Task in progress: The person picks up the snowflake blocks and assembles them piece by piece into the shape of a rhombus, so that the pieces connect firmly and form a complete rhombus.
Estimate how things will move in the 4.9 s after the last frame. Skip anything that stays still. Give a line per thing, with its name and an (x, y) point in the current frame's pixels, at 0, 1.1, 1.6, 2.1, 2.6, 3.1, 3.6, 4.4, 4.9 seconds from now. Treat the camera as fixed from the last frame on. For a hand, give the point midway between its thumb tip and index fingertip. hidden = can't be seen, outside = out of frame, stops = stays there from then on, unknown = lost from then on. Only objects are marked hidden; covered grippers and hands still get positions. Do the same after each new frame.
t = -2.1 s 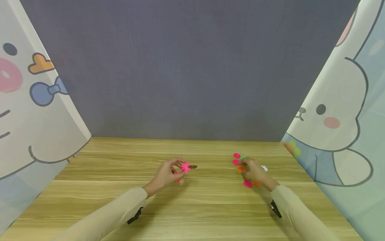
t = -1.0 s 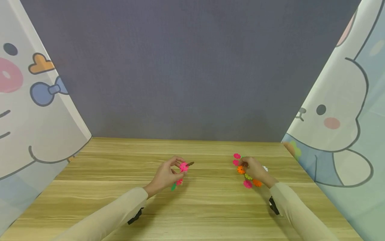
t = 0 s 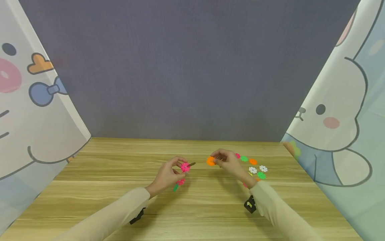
orange snowflake block: (211, 161) (199, 163) (198, 163) (197, 163) (196, 163) (195, 162) (194, 161) (190, 160) (190, 162)
right hand: (212, 161) (199, 162) (198, 163) (198, 164) (196, 163) (196, 163) (198, 163) (229, 162) (236, 165)

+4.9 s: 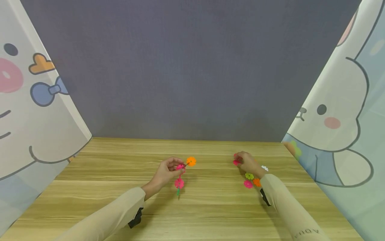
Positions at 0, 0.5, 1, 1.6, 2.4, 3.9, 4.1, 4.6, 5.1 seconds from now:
pink snowflake block: (236, 163) (236, 163) (237, 163) (227, 161) (202, 157) (196, 160) stops
right hand: (237, 165) (238, 165) (240, 163) (228, 161) (204, 157) (197, 161) stops

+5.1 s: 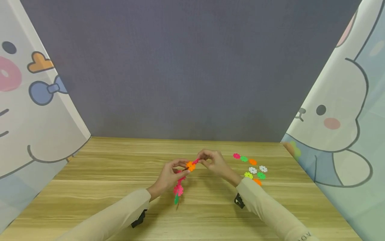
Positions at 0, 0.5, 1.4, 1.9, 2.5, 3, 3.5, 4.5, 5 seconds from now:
pink snowflake block: (236, 156) (236, 156) (236, 156) (236, 156) (236, 156) (236, 156) (237, 157) (235, 154) (220, 151)
right hand: (197, 164) (204, 162) (236, 158) (239, 157) (238, 159) (239, 159) (239, 159) (236, 152) (221, 149)

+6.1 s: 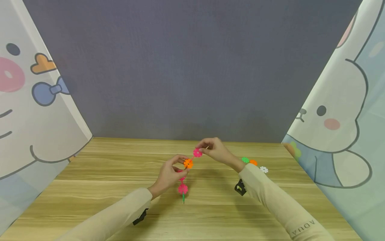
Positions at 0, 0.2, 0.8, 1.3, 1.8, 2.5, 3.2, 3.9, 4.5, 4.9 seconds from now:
pink snowflake block: (193, 157) (193, 157) (191, 158) (191, 157) (190, 158) (188, 158) (185, 160) stops
pink snowflake block: (197, 153) (197, 153) (195, 153) (195, 152) (194, 152) (190, 152) (186, 153) stops
left hand: (188, 168) (188, 168) (188, 165) (188, 164) (188, 164) (186, 163) (184, 162) stops
right hand: (197, 152) (196, 152) (195, 152) (195, 151) (193, 152) (210, 155) (241, 178) (249, 188) (252, 186) (246, 178)

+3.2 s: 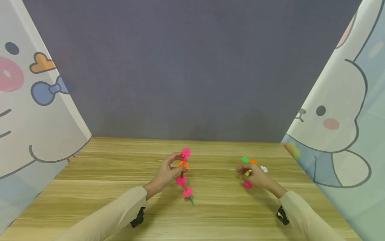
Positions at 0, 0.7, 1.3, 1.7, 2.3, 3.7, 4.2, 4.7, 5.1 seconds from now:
chain of connected snowflake blocks: (182, 179) (184, 179) (186, 179) (187, 179) (188, 180) (191, 182) (193, 181) stops
orange snowflake block: (183, 166) (183, 165) (185, 167) (186, 166) (187, 168) (191, 169) stops
pink snowflake block: (185, 159) (184, 159) (184, 161) (185, 160) (186, 161) (190, 162) stops
pink snowflake block: (248, 185) (248, 185) (249, 184) (244, 178) (224, 168) (196, 160) stops
right hand: (241, 178) (249, 188) (252, 186) (246, 177) (226, 170) (198, 164) stops

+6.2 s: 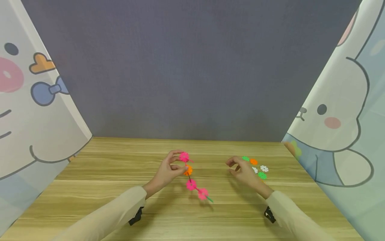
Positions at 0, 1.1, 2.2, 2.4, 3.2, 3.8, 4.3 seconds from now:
yellow snowflake block: hidden (249, 176) (245, 174) (239, 173) (209, 172) (200, 171) (199, 170)
right hand: (229, 171) (251, 181) (248, 174) (242, 173) (212, 173) (202, 171) (201, 171)

